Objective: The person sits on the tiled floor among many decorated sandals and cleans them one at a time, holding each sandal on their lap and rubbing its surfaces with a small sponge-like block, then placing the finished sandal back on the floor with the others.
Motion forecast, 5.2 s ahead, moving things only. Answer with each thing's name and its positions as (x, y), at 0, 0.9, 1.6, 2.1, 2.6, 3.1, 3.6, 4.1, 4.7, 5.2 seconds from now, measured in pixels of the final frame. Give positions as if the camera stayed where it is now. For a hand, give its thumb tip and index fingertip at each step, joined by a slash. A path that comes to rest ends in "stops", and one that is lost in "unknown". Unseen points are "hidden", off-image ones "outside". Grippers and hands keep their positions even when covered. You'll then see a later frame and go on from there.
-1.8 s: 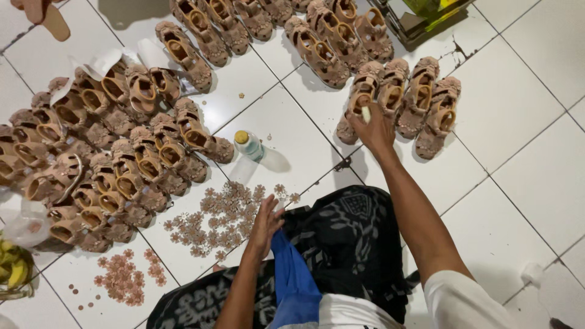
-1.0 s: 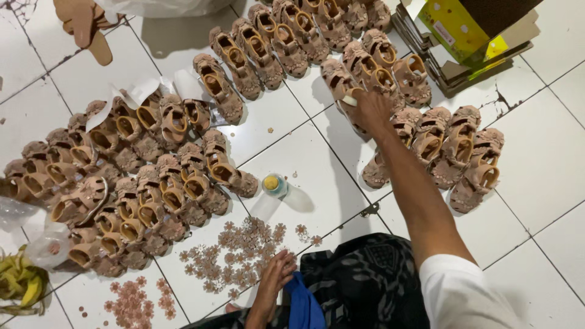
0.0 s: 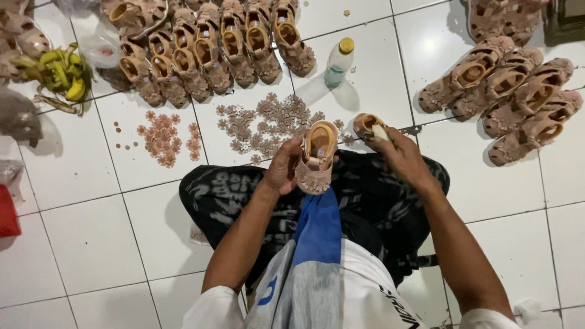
pale yellow sponge block: (380, 133) (375, 174) (361, 178) (350, 182) (376, 204) (359, 188) (399, 189) (424, 187) (455, 193) (450, 192)
pink flowered child's sandal: (316, 157) (323, 205) (317, 206) (314, 205) (311, 201) (313, 205) (306, 155) (311, 139) stops
pink flowered child's sandal: (371, 130) (374, 136) (374, 136) (374, 136) (374, 136) (374, 136) (374, 136) (380, 136) (429, 181) (421, 187)
left hand: (298, 140)/(323, 135) (329, 192)/(327, 176) (331, 192)/(323, 175) (321, 195)/(320, 177) (316, 189)/(317, 177) (320, 194)/(319, 177) (309, 137)/(305, 138) (369, 124)/(343, 126) (425, 183)/(428, 161) (415, 188)/(413, 175)
right hand: (373, 143)/(374, 135) (375, 182)/(379, 164) (345, 198)/(341, 186) (354, 190)/(353, 178) (375, 211)/(373, 198) (359, 192)/(360, 180) (399, 194)/(404, 175) (426, 191)/(429, 178) (455, 198)/(468, 183) (447, 198)/(455, 185)

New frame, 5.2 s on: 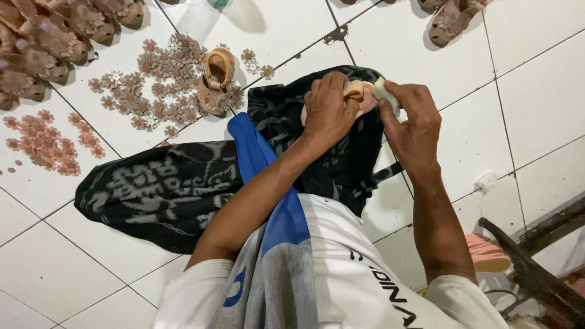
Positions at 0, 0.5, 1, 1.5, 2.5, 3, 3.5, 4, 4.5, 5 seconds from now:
pale yellow sponge block: (386, 94) (366, 89) (405, 116) (383, 111) (380, 132) (418, 126) (339, 119) (332, 131) (308, 167) (292, 163)
pink flowered child's sandal: (216, 82) (216, 82) (216, 82) (216, 82) (216, 82) (216, 82) (217, 69) (215, 90) (211, 89) (229, 112)
pink flowered child's sandal: (355, 99) (352, 97) (353, 93) (353, 103) (354, 103) (349, 101) (319, 112) (300, 132) (276, 166) (269, 167)
left hand: (352, 100)/(346, 85) (353, 97)/(348, 83) (360, 93)/(345, 83) (348, 101)/(344, 87) (356, 102)/(348, 86) (356, 119)/(345, 81) (247, 94)/(207, 70) (206, 113)/(197, 79) (157, 64)/(208, 44) (188, 101)/(227, 76)
right hand: (384, 102)/(388, 85) (367, 103)/(366, 91) (405, 116)/(411, 103) (380, 114)/(395, 98) (383, 136)/(382, 130) (409, 129)/(400, 116) (317, 122)/(330, 109) (310, 141)/(314, 128) (291, 180)/(297, 166) (276, 169)/(277, 155)

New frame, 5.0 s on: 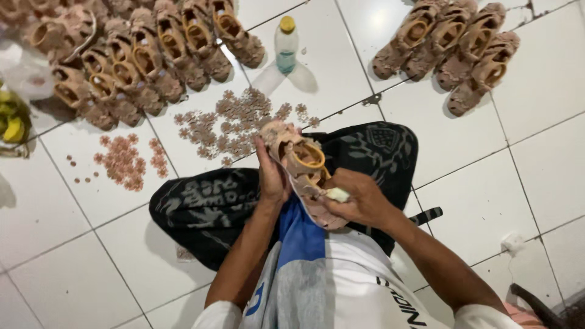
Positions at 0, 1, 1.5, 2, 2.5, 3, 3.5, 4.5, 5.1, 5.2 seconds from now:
pale yellow sponge block: (337, 195) (355, 45) outside outside (347, 128) (314, 122) (311, 144) (335, 143) (284, 157) (291, 157)
pink flowered child's sandal: (289, 149) (361, 8) outside stops
pink flowered child's sandal: (318, 196) (353, 64) (369, 33) stops
pink flowered child's sandal: hidden outside outside outside (278, 126) (270, 162) (289, 173) (276, 177) (268, 186) (270, 184)
pink flowered child's sandal: hidden outside outside outside (332, 99) (306, 119) (298, 125) stops
left hand: (256, 138)/(288, 124) (286, 127)/(290, 119) (270, 136)/(276, 132) (299, 112)/(310, 112) (264, 105)/(303, 112) (249, 144)/(274, 133) (299, 159)/(301, 156) (278, 164)/(278, 163) (286, 167)/(275, 167) (281, 166)/(273, 166)
right hand: (323, 199)/(326, 187) (347, 54)/(361, 31) outside outside (354, 131)/(338, 110) (312, 127)/(310, 116) (297, 152)/(304, 136) (339, 145)/(321, 132) (293, 170)/(288, 160) (294, 174)/(287, 163)

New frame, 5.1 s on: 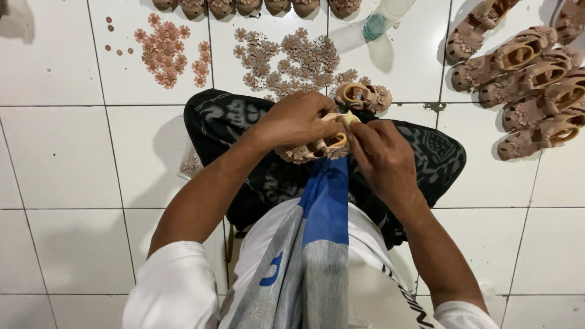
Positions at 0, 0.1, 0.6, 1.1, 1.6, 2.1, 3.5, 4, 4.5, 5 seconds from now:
pale yellow sponge block: (350, 120) (357, 123) (392, 138) (388, 143) (385, 148) (343, 136) (463, 149) (461, 161) (465, 171) (431, 154)
pink flowered child's sandal: (318, 142) (320, 140) (317, 136) (314, 140) (312, 143) (316, 144) (304, 97) stops
pink flowered child's sandal: (363, 97) (363, 97) (363, 97) (363, 97) (363, 97) (363, 97) (441, 146) (437, 161) (419, 159) (407, 163)
left hand: (345, 130)/(329, 127) (340, 127)/(327, 124) (327, 122)/(318, 123) (330, 126)/(319, 124) (319, 128)/(311, 132) (335, 133)/(318, 130) (421, 142)/(409, 154) (422, 164)/(417, 147) (417, 156)/(406, 145) (411, 163)/(399, 153)
right hand: (351, 137)/(354, 124) (349, 141)/(350, 127) (391, 141)/(400, 130) (347, 151)/(346, 138) (386, 151)/(389, 142) (344, 152)/(343, 137) (471, 154)/(466, 144) (469, 163)/(464, 156) (460, 175)/(472, 167) (428, 165)/(433, 159)

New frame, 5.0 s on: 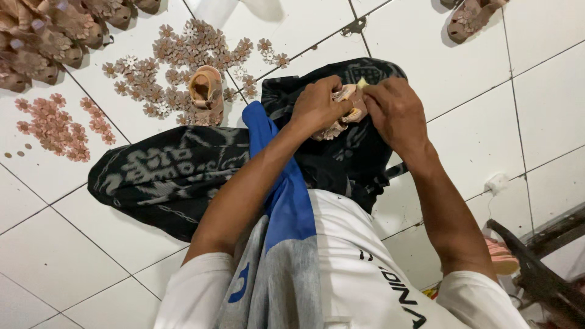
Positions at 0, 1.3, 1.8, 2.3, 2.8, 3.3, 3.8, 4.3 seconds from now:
pale yellow sponge block: (363, 85) (388, 123) (385, 134) hidden hidden hidden hidden outside
pink flowered child's sandal: (206, 97) (206, 97) (206, 97) (206, 97) (241, 78) (355, 101) (355, 94) outside
pink flowered child's sandal: (342, 110) (342, 103) (338, 103) (330, 88) (352, 99) (392, 110) (379, 100) outside
left hand: (352, 101)/(338, 95) (349, 97)/(337, 89) (346, 98)/(334, 94) (305, 90)/(310, 73) (250, 95)/(228, 57) (337, 113)/(361, 86) (340, 108)/(361, 81) (298, 18)/outside
right hand: (366, 98)/(367, 90) (394, 131)/(396, 124) (388, 140)/(388, 116) (316, 119)/(345, 86) (353, 132)/(373, 81) (398, 135)/(403, 91) (377, 128)/(373, 100) outside

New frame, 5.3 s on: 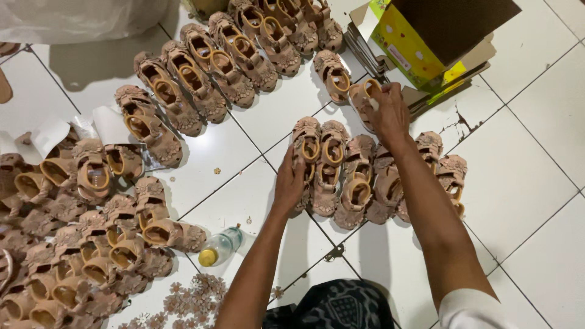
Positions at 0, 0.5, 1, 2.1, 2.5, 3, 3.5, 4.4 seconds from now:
pale yellow sponge block: (373, 103) hidden hidden hidden outside outside outside hidden
pink flowered child's sandal: (333, 76) (333, 76) (323, 83) (248, 276) (298, 303) (349, 321) (351, 324) (352, 319)
pink flowered child's sandal: (367, 102) (347, 101) (365, 107) (304, 290) (308, 286) stops
left hand: (302, 159)/(291, 144) (302, 164)/(288, 149) (311, 225)/(298, 200) (226, 303)/(227, 287) outside/(274, 306) outside outside outside/(335, 326)
right hand: (362, 108)/(368, 92) (340, 113)/(346, 92) (347, 99)/(346, 96) (305, 305)/(284, 285) outside/(311, 325) outside/(394, 317) outside outside

